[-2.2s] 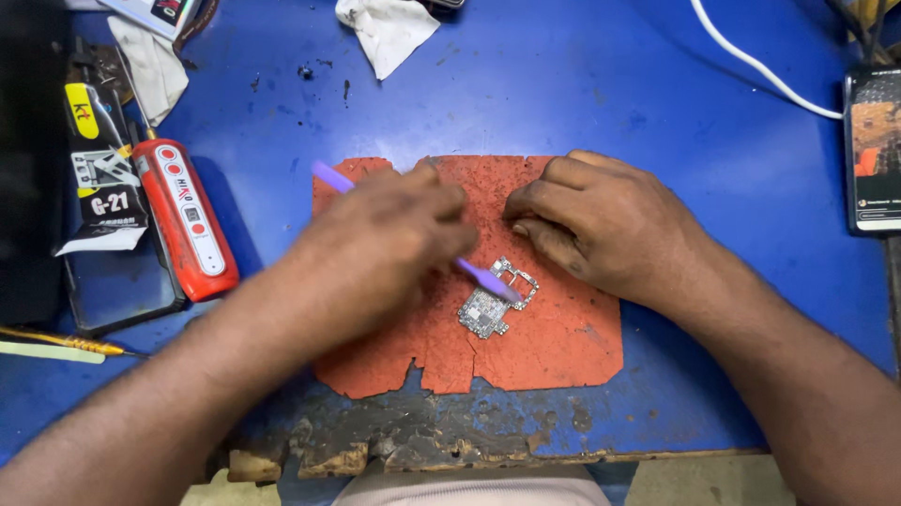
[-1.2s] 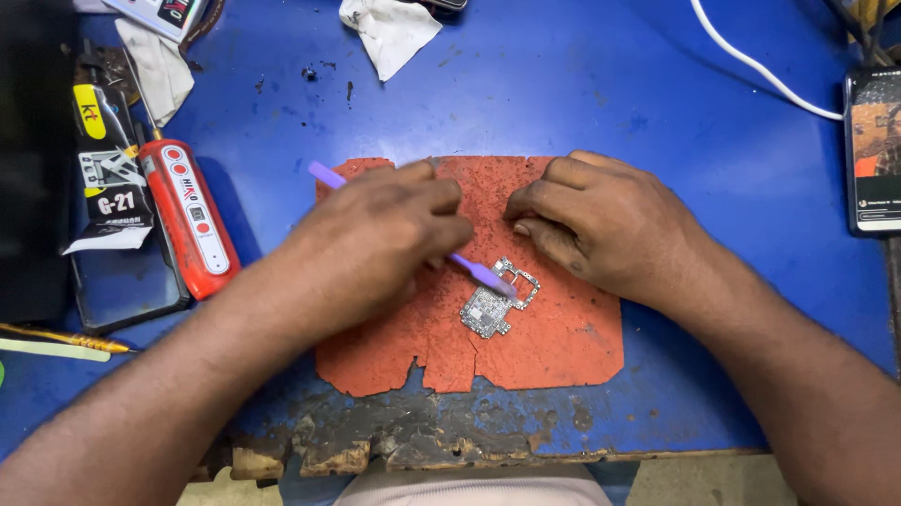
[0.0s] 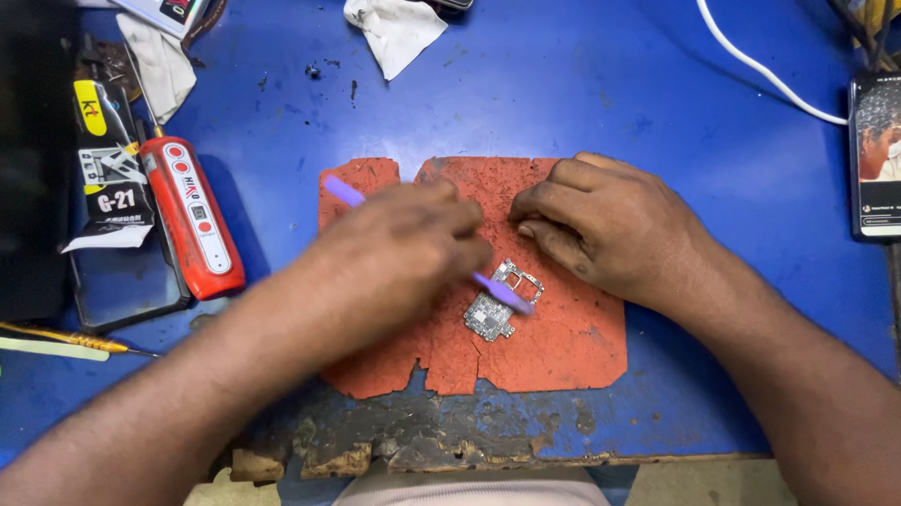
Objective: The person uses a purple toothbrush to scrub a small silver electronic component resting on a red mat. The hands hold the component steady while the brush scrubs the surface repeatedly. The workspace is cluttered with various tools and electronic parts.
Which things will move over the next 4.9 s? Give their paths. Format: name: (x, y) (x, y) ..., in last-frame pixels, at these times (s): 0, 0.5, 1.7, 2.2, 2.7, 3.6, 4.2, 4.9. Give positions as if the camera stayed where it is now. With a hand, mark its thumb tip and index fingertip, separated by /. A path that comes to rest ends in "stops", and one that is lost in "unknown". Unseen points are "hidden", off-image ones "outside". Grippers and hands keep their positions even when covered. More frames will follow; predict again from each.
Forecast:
purple toothbrush: (431, 245) (414, 228) (409, 236) (437, 270) (415, 242) (402, 248) (407, 246) (433, 259)
left hand: (461, 269)/(466, 269) (444, 256)/(450, 253) (437, 275)/(441, 271) (464, 296)/(464, 290) (441, 278)/(452, 270) (430, 285)/(436, 281) (438, 281)/(445, 278) (459, 279)/(458, 279)

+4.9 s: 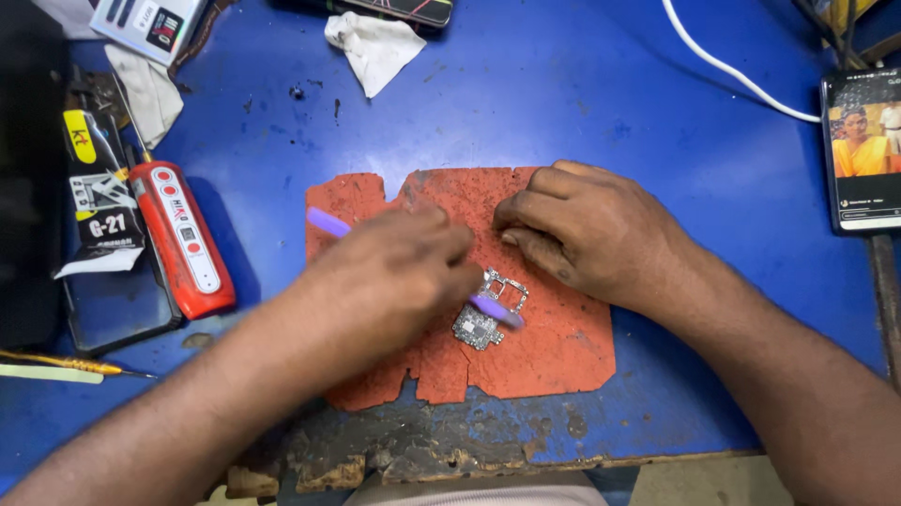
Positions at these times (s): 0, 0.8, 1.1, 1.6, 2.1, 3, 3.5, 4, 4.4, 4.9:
purple toothbrush: (415, 268) (363, 200) (353, 189) (408, 262) (418, 269) (408, 269) (403, 269) (393, 269) (371, 267) (367, 260)
left hand: (442, 288)/(441, 288) (366, 211)/(384, 205) (356, 200)/(381, 182) (425, 283)/(449, 270) (451, 290)/(456, 283) (430, 283)/(443, 279) (433, 278)/(447, 276) (427, 282)/(442, 281) (415, 292)/(423, 288) (407, 295)/(421, 279)
right hand: (508, 243)/(505, 219) (523, 337)/(476, 274) (514, 339)/(484, 274) (535, 225)/(544, 203) (523, 231)/(528, 211) stops

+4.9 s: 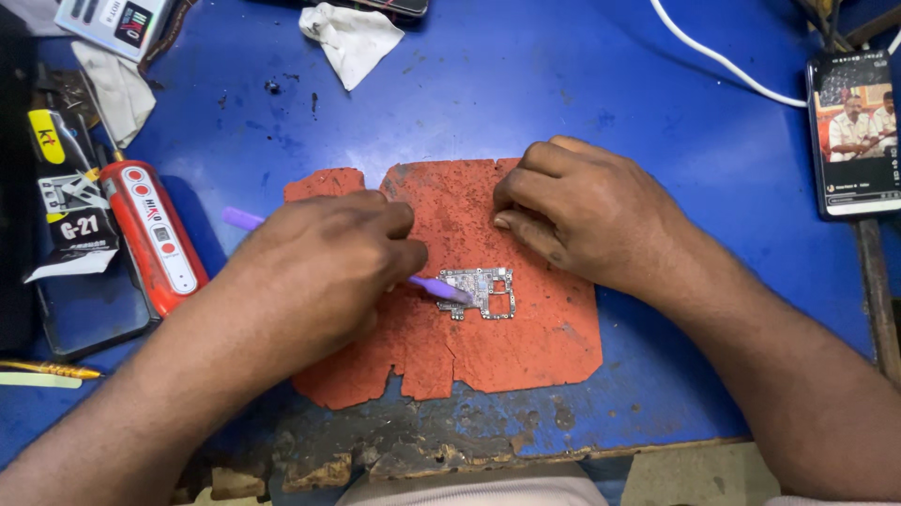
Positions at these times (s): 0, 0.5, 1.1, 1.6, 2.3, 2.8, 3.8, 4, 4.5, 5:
purple toothbrush: (348, 257) (402, 241) (552, 228) (546, 220) (534, 216) (520, 242) (540, 222) (529, 233) (536, 212) (523, 221)
left hand: (390, 292)/(403, 275) (403, 259)/(430, 248) (496, 296)/(490, 219) (432, 315)/(456, 268) (430, 314)/(458, 269) (434, 313)/(457, 260) (429, 310)/(461, 266) (431, 310)/(462, 263) (432, 315)/(464, 264) (423, 286)/(446, 248)
right hand: (502, 226)/(507, 204) (502, 210)/(510, 192) (550, 237)/(539, 221) (551, 218)/(561, 191) (523, 217)/(540, 201) (535, 238)/(547, 222) (548, 225)/(563, 205) (544, 225)/(560, 208) (538, 215)/(558, 202) (526, 223)/(546, 206)

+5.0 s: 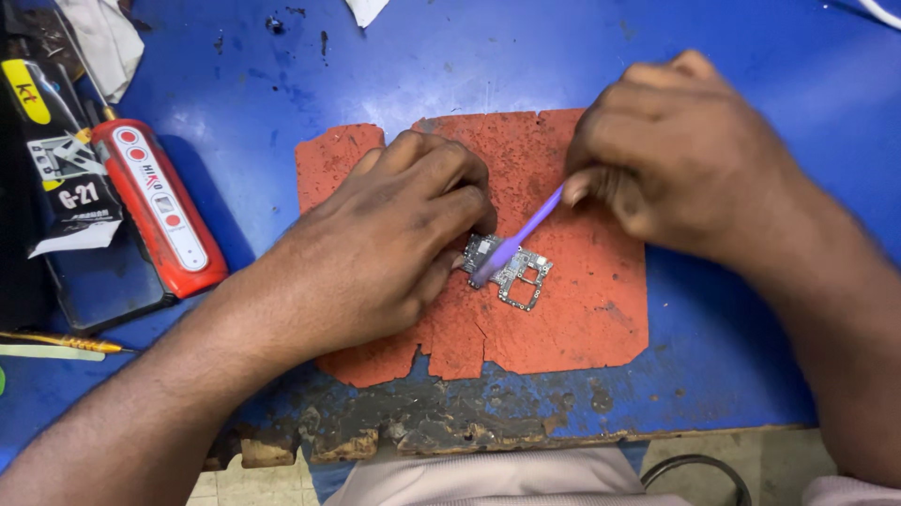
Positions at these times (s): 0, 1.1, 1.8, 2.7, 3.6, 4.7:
purple toothbrush: (569, 187) (566, 180) (603, 161) (589, 192) (590, 180) (583, 181)
small silver circuit board: (507, 268) (513, 267) (523, 267) (527, 283) (500, 279) (504, 278)
left hand: (453, 264)/(479, 222) (443, 243)/(484, 213) (549, 317)/(507, 205) (489, 310)/(548, 188) (462, 308)/(558, 165) (467, 307)/(563, 163)
right hand: (572, 190)/(599, 170) (578, 182)/(586, 165) (613, 167)/(639, 134) (597, 200)/(613, 168) (588, 181)/(602, 153) (618, 185)/(617, 176)

